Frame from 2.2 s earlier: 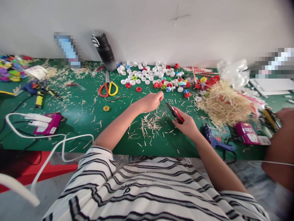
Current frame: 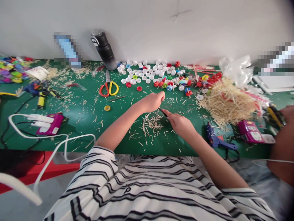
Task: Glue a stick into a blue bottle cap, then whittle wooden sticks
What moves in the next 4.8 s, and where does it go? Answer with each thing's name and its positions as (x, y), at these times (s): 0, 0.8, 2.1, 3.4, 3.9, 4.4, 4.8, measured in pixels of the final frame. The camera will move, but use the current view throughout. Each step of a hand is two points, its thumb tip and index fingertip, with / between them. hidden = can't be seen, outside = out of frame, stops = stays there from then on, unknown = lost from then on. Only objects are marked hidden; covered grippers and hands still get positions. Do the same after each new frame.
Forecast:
red and black utility knife: (167, 115) (168, 114) (170, 119) (173, 118) (184, 104) (187, 106) (184, 106)
short thin wooden stick: (158, 107) (159, 108) (159, 110) (161, 105) (165, 107) (165, 109) (162, 105)
left hand: (159, 100)/(161, 102) (159, 100)/(160, 101) (160, 103)/(160, 105) (159, 101)/(161, 103) (164, 106)/(165, 109) (167, 107)/(170, 107) (164, 104)/(168, 96)
right hand: (169, 118)/(163, 110) (169, 115)/(163, 109) (174, 122)/(167, 115) (172, 122)/(169, 112) (177, 119)/(185, 96) (178, 119)/(188, 98) (176, 119)/(185, 99)

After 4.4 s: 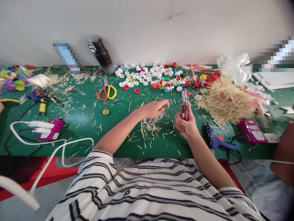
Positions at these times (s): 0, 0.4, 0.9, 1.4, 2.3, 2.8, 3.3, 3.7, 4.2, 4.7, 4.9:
red and black utility knife: (184, 107) (181, 107) (179, 108) (173, 112) (167, 115) (165, 110) (165, 110) (165, 112) stops
short thin wooden stick: (162, 110) (159, 107) (159, 105) (157, 104) (156, 104) (156, 104) (158, 104) (156, 104) stops
left hand: (164, 109)/(167, 109) (160, 106)/(164, 97) (159, 105)/(160, 107) (156, 99)/(159, 104) (156, 101)/(154, 103) (156, 101)/(152, 102) (158, 102)/(155, 103) (157, 100)/(153, 102) stops
right hand: (175, 120)/(185, 99) (173, 121)/(182, 100) (172, 121)/(179, 101) (176, 114)/(174, 105) (169, 118)/(165, 111) (165, 113)/(161, 106) stops

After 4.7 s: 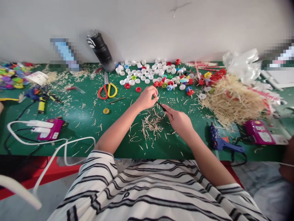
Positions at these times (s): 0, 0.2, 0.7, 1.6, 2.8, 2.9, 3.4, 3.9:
left hand: (157, 98)/(154, 99) (159, 99)/(156, 100) (162, 102)/(159, 103) (158, 98)/(157, 100) (162, 100)/(160, 103) stops

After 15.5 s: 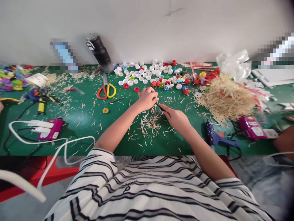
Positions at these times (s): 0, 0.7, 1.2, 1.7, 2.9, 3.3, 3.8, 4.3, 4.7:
red and black utility knife: (164, 110) (165, 111) (165, 113) (164, 111) (164, 113) (164, 114) (167, 116) (165, 110) (164, 109)
right hand: (165, 112)/(160, 104) (166, 113)/(161, 106) (166, 114)/(161, 107) (165, 113)/(160, 107) (166, 114)/(162, 108) (166, 115)/(161, 108) (169, 119)/(164, 111) (167, 111)/(162, 105) (166, 111)/(161, 105)

